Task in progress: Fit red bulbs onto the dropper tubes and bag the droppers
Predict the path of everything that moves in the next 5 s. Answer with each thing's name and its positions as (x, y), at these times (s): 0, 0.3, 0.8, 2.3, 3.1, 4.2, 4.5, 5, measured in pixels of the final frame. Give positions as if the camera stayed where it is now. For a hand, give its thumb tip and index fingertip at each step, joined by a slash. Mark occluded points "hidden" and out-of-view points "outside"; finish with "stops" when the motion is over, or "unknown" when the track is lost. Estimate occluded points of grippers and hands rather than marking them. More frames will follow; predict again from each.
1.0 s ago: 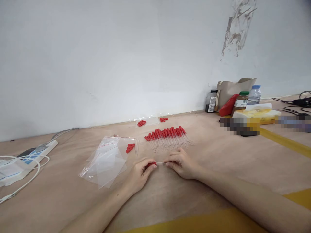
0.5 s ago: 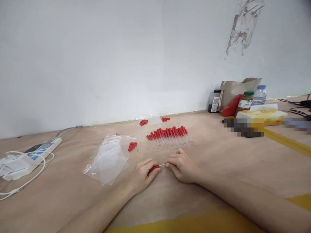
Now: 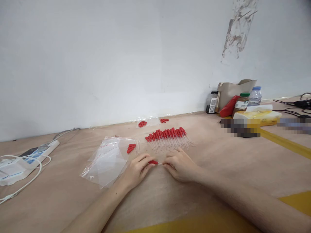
red rubber bulb: (132, 146) (132, 146) (132, 146) (139, 146) (148, 159) (154, 166) (154, 168) (151, 164)
clear dropper tube: hidden hidden hidden hidden (167, 146) (162, 164) (162, 166) (158, 164)
small clear plastic bag: (126, 148) (126, 148) (126, 148) (132, 143) (130, 149) stops
left hand: (152, 162)/(156, 158) (131, 157)/(128, 158) (130, 156)/(126, 158) (141, 149)/(137, 147) (152, 159)/(151, 160) (157, 167)/(159, 169) (157, 168)/(159, 170) (150, 164)/(156, 161)
right hand: (166, 165)/(164, 167) (162, 146)/(164, 152) (154, 139)/(157, 141) (145, 145)/(148, 145) (166, 145)/(165, 145) (166, 162)/(163, 165) (166, 164)/(167, 168) (163, 165)/(162, 168)

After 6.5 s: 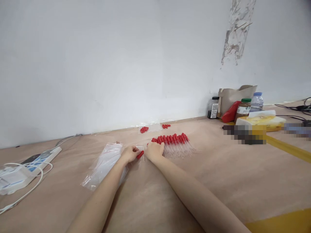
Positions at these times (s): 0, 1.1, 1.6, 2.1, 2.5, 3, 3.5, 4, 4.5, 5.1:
red rubber bulb: (140, 155) (153, 168) (156, 173) (157, 176) (157, 176) hidden hidden hidden hidden hidden
clear dropper tube: hidden (164, 167) (165, 171) (165, 173) (164, 174) hidden hidden hidden hidden hidden
red rubber bulb: (140, 156) (140, 156) (140, 156) (140, 156) (140, 156) (140, 156) (140, 155) (133, 148) (142, 151) (157, 167)
clear dropper tube: hidden hidden hidden hidden hidden hidden hidden (140, 146) (155, 143) (165, 164)
left hand: (140, 151)/(139, 155) (158, 170)/(158, 172) (159, 174)/(161, 176) (160, 177)/(162, 180) (158, 177)/(162, 178) (138, 159)/(139, 155) (140, 156)/(139, 154) (134, 149)/(135, 149) (146, 151)/(146, 154) (159, 169)/(161, 172)
right hand: (149, 150)/(149, 150) (172, 168)/(170, 170) (172, 170)/(168, 174) (172, 171)/(171, 175) (168, 172)/(170, 179) (164, 146)/(166, 152) (159, 144)/(161, 148) (146, 151)/(147, 145) (158, 148)/(157, 145) (171, 167)/(168, 166)

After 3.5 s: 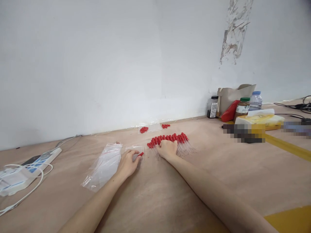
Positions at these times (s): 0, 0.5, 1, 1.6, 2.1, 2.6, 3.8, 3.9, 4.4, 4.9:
red rubber bulb: (140, 155) (133, 148) (142, 151) (157, 167) (156, 166) (159, 173) hidden hidden hidden hidden
clear dropper tube: hidden (140, 146) (155, 143) (165, 164) (165, 166) (166, 171) hidden hidden hidden hidden
clear zip bag: (113, 176) (113, 176) (113, 176) (113, 176) (113, 176) (113, 176) (113, 176) (113, 176) (109, 174) (106, 177)
left hand: (140, 155)/(140, 154) (134, 149)/(135, 149) (146, 151)/(146, 154) (159, 168)/(161, 171) (158, 168)/(160, 170) (161, 174)/(163, 177) (129, 162)/(128, 158) (127, 162)/(126, 159) (125, 164)/(122, 165) (123, 167)/(122, 172)
right hand: (159, 144)/(161, 147) (146, 151)/(147, 145) (158, 148)/(157, 144) (171, 166)/(167, 166) (170, 168)/(166, 168) (170, 169)/(167, 171) (165, 145)/(167, 151) (160, 144)/(161, 148) (160, 145)/(164, 148) (180, 160)/(186, 165)

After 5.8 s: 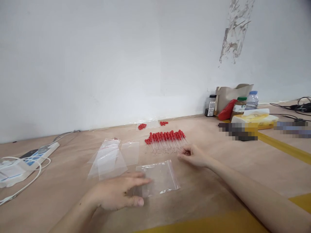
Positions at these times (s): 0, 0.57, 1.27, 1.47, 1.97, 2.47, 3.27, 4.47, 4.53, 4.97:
clear zip bag: (157, 179) (160, 175) (158, 171) (157, 171) (157, 172) (161, 174) (159, 175) (165, 172) (166, 172) (171, 170)
dropper with red bulb: hidden (182, 137) (180, 137) (178, 133) (185, 127) (183, 155) (165, 172) (169, 175) stops
dropper with red bulb: hidden hidden hidden hidden hidden hidden hidden (187, 135) (189, 143) (187, 155)
left hand: (146, 202)/(154, 180) (163, 190)/(165, 166) (154, 184)/(159, 168) (152, 181)/(157, 168) (150, 187)/(155, 170) (151, 186)/(156, 168) (152, 188)/(157, 171) (151, 185)/(159, 176) (152, 184)/(159, 174) (151, 183)/(157, 168)
right hand: (179, 156)/(182, 159) (179, 193)/(170, 186) (176, 136)/(177, 139) (174, 129)/(174, 130) (185, 119)/(184, 120) (189, 144)/(191, 144) (174, 169)/(172, 168) (188, 127)/(189, 126) (192, 131)/(193, 131) (192, 147)/(195, 147)

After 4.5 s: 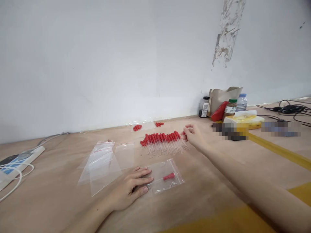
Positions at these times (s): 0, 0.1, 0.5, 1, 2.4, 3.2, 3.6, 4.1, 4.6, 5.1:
dropper with red bulb: (183, 136) (185, 145) (183, 157) (167, 173) (165, 175) stops
dropper with red bulb: hidden hidden hidden hidden (187, 143) (169, 169) (164, 173) stops
dropper with red bulb: hidden hidden hidden hidden hidden hidden hidden (167, 134) (169, 135) (184, 153)
left hand: (147, 189)/(155, 179) (148, 188)/(156, 178) (148, 187)/(153, 171) (148, 187)/(154, 171) (148, 187)/(155, 173) (149, 186)/(154, 170) (149, 187)/(156, 173) (148, 188)/(155, 179) (149, 188)/(156, 176) (149, 187)/(156, 176)
right hand: (184, 128)/(184, 127) (188, 133)/(189, 132) (187, 148)/(190, 148) (175, 167)/(174, 170) (191, 131)/(192, 134) (177, 168)/(176, 162) (170, 165)/(173, 169) (164, 133)/(164, 133) (169, 128)/(169, 130) (186, 144)/(188, 143)

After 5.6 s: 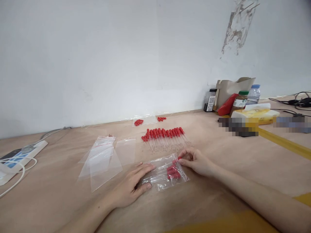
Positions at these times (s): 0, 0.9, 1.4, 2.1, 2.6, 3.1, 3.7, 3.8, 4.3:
dropper with red bulb: (173, 162) (164, 167) stops
dropper with red bulb: hidden (166, 130) (170, 125) (184, 149) (180, 154) (170, 163) (162, 164) stops
left hand: (149, 185)/(155, 167) (150, 184)/(155, 177) (150, 186)/(156, 168) (150, 185)/(158, 172) (150, 184)/(156, 169) (150, 185)/(156, 167) (150, 184)/(158, 171) stops
right hand: (178, 160)/(180, 159) (164, 130)/(163, 133) (170, 119)/(168, 120) (191, 141)/(190, 140) (186, 148)/(187, 146) (178, 158)/(179, 158) (177, 158)/(178, 166) (177, 162)/(178, 168) (172, 162)/(174, 162)

